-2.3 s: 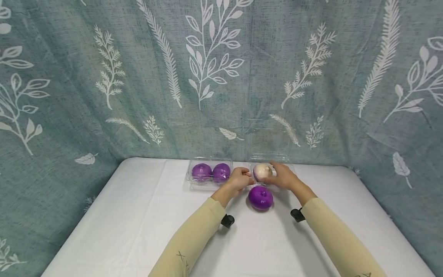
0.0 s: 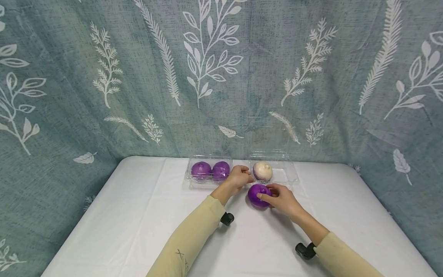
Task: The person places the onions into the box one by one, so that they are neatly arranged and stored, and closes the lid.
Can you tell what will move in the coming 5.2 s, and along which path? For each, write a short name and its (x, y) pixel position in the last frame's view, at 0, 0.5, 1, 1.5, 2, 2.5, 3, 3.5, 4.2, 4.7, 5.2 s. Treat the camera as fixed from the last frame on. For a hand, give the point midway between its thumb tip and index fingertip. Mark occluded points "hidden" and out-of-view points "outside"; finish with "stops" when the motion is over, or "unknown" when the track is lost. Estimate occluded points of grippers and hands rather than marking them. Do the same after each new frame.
purple onion: (260, 195) (262, 195) (274, 186) (280, 177) (285, 170) (283, 169) (281, 171) stops
right hand: (265, 190) (266, 189) (278, 180) (284, 171) (288, 165) (286, 165) (284, 166) (285, 162) (297, 140) (295, 139) (303, 143)

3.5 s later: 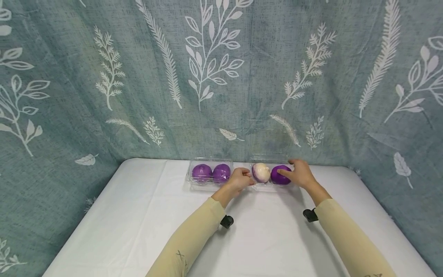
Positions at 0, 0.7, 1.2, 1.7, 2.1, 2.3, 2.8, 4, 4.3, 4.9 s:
right hand: (286, 164) (297, 142) (296, 142) (304, 145) (304, 151) (305, 153) (304, 162) (302, 180) stops

